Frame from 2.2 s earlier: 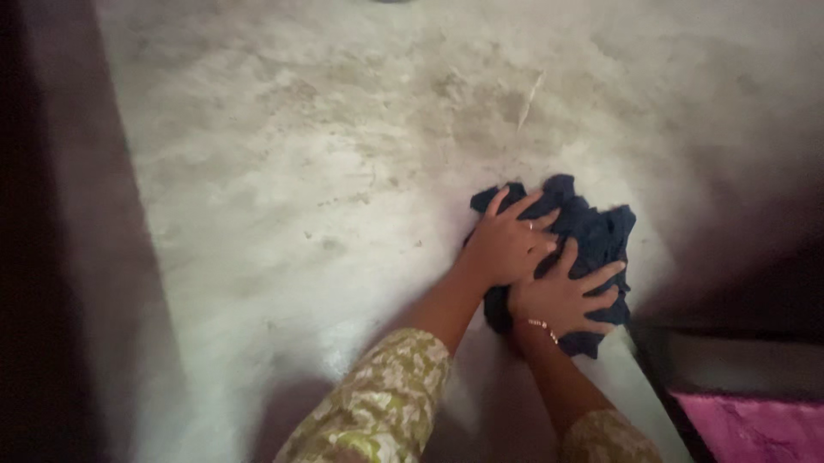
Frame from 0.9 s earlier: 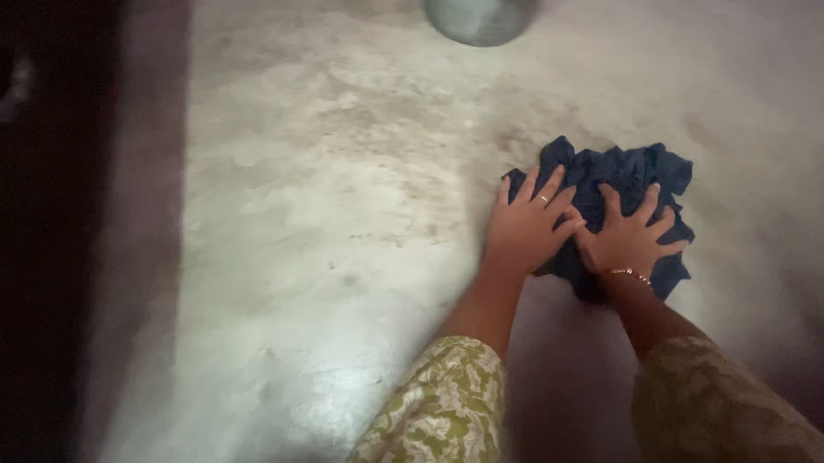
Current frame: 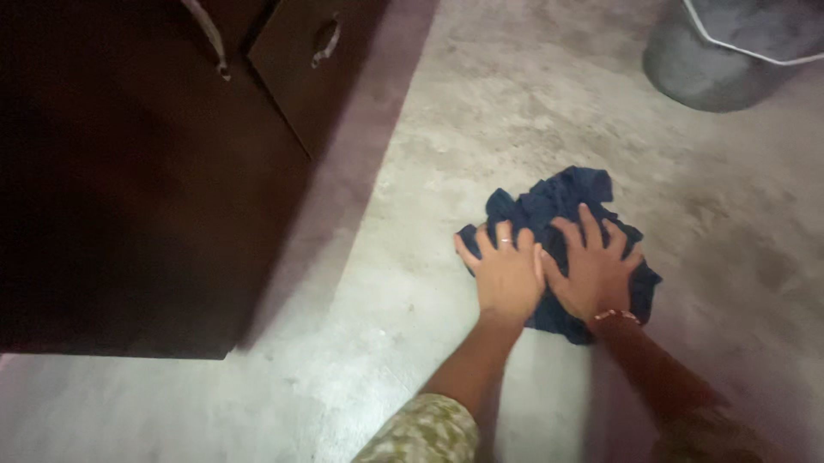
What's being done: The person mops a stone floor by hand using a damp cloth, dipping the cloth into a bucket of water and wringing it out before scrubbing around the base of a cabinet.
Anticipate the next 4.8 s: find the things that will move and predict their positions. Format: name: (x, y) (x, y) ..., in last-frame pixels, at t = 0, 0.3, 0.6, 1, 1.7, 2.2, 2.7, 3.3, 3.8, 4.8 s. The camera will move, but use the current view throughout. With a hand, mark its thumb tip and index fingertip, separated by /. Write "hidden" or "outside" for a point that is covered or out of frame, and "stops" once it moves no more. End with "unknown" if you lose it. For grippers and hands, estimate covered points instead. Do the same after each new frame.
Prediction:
dark blue cloth: (561, 251) (554, 207) (551, 178) (533, 232) (522, 279) (517, 184) (513, 195) (512, 327) (484, 306) (455, 235)
left hand: (537, 249)/(525, 242) (537, 213)/(537, 168) (528, 175)/(531, 141) (507, 232)/(506, 208) (491, 275)/(499, 244) (492, 175)/(498, 149) (490, 192)/(491, 162) (484, 327)/(486, 288) (451, 307)/(457, 273) (424, 240)/(423, 213)
right hand: (542, 256)/(560, 223) (537, 215)/(578, 166) (533, 184)/(568, 142) (512, 239)/(547, 198) (501, 283)/(542, 242) (500, 184)/(536, 148) (495, 197)/(533, 163) (491, 328)/(532, 288) (457, 306)/(496, 261) (429, 238)/(464, 200)

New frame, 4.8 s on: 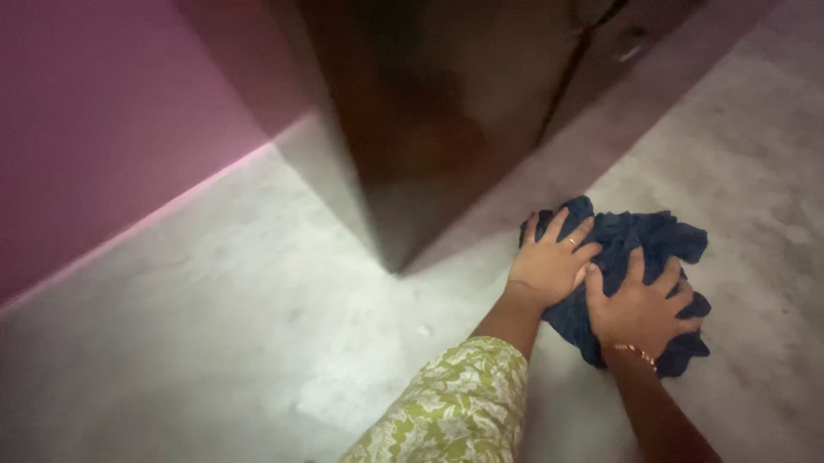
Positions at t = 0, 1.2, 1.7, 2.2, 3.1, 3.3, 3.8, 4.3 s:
dark blue cloth: (615, 280) (563, 281) (537, 319) (535, 305) (562, 315) (569, 332) (583, 328) (619, 371)
left hand: (586, 270)/(594, 248) (535, 265)/(535, 250) (500, 308)/(506, 290) (494, 277)/(504, 263) (539, 309)/(537, 290) (550, 321)/(549, 296) (563, 309)/(568, 289) (606, 366)/(611, 337)
right hand: (590, 272)/(638, 255) (541, 275)/(581, 247) (514, 319)/(553, 289) (502, 296)/(543, 271) (548, 318)/(589, 295) (558, 331)/(603, 313) (568, 319)/(616, 305) (606, 377)/(653, 355)

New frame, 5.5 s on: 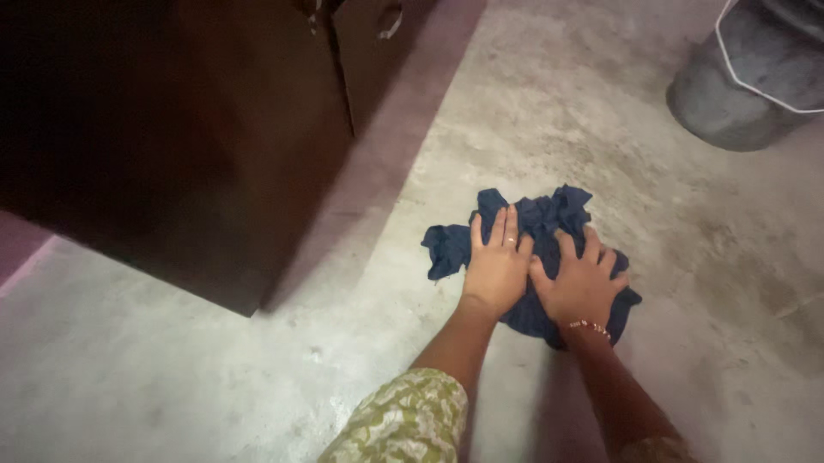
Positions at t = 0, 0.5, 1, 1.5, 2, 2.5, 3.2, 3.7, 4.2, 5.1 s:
dark blue cloth: (538, 261) (542, 338) (562, 283) (590, 256) (624, 380) (684, 330) (728, 357) (713, 377) outside outside
left hand: (528, 258)/(521, 240) (526, 333)/(520, 309) (554, 280)/(548, 260) (581, 253)/(575, 241) (606, 388)/(597, 357) (675, 326)/(671, 311) (710, 353)/(709, 337) (685, 360)/(687, 340) (781, 296)/(780, 269) outside
right hand: (533, 263)/(562, 234) (532, 337)/(566, 309) (556, 287)/(590, 261) (583, 266)/(614, 238) (601, 388)/(635, 356) (672, 333)/(708, 318) (714, 359)/(761, 345) (686, 366)/(733, 341) (749, 296)/(741, 284) outside

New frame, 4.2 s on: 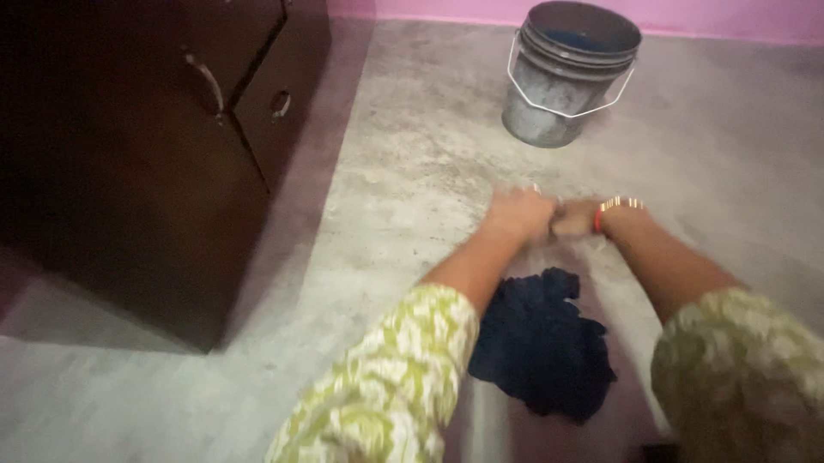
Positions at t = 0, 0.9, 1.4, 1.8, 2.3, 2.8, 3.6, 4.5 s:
grey bucket with white handle: (569, 75) (569, 75) (569, 75) (580, 60) (565, 71) (545, 88) (510, 109) (500, 106)
left hand: (547, 230)/(548, 217) (593, 60)/(606, 20) (581, 54)/(595, 15) (579, 42)/(580, 39) (567, 60)/(567, 60) (541, 92)/(546, 78) (517, 140)/(518, 121) (499, 116)/(494, 110)
right hand: (550, 239)/(551, 235) (596, 57)/(602, 26) (575, 72)/(600, 14) (581, 55)/(590, 43) (576, 65)/(573, 60) (556, 88)/(555, 85) (535, 126)/(528, 121) (507, 116)/(513, 115)

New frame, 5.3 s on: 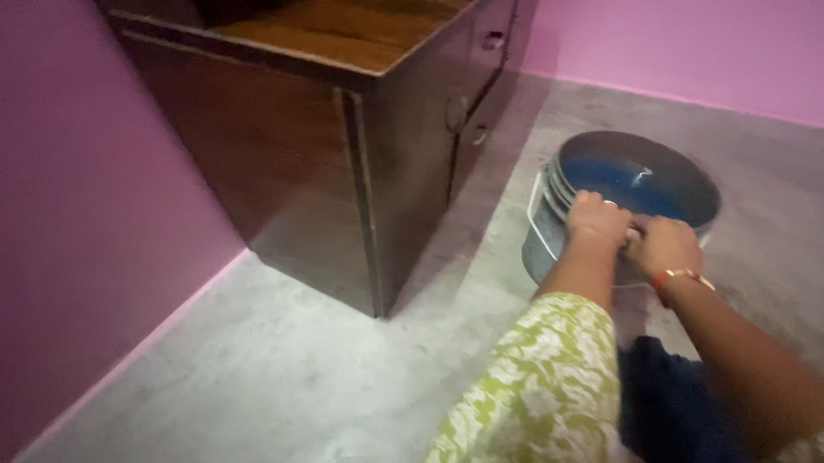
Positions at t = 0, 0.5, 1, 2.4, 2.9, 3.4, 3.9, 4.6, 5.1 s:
dark blue cloth: (669, 405) (669, 405) (669, 405) (477, 375) (419, 339) (394, 322) (342, 394) (316, 398) outside
grey bucket with white handle: (624, 208) (590, 199) (581, 199) (581, 199) (581, 199) (581, 199) (581, 199) (581, 199) hidden
left hand: (619, 230)/(616, 223) (596, 230)/(592, 219) (608, 243)/(620, 203) (430, 336)/(410, 308) (411, 323)/(405, 297) (398, 299)/(389, 279) (333, 366)/(333, 340) (315, 362)/(313, 335) (227, 426)/(223, 396)
right hand: (628, 237)/(626, 222) (606, 229)/(601, 217) (629, 244)/(668, 207) (425, 362)/(426, 326) (419, 330)/(424, 294) (404, 304)/(405, 270) (347, 373)/(353, 328) (320, 360)/(330, 325) outside/(245, 417)

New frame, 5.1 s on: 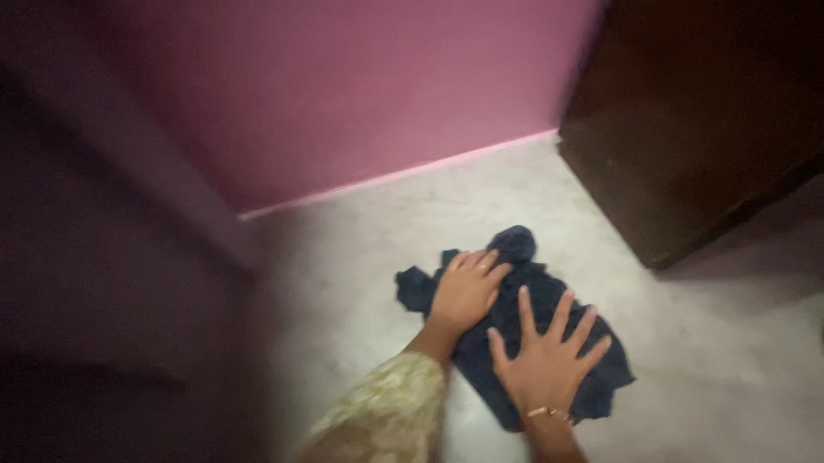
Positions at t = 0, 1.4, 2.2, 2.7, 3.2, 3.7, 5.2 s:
dark blue cloth: (521, 324) (561, 203) (570, 254) (575, 228) (576, 212) (565, 277) (611, 292)
left hand: (497, 288)/(508, 263) (562, 173)/(581, 149) (583, 242)/(578, 216) (585, 204)/(580, 176) (585, 187)/(574, 162) (568, 266)/(560, 234) (622, 278)/(617, 248)
right hand: (494, 333)/(524, 291) (556, 199)/(581, 160) (575, 263)/(599, 227) (578, 222)/(595, 187) (577, 206)/(593, 168) (561, 280)/(578, 243) (614, 297)/(634, 257)

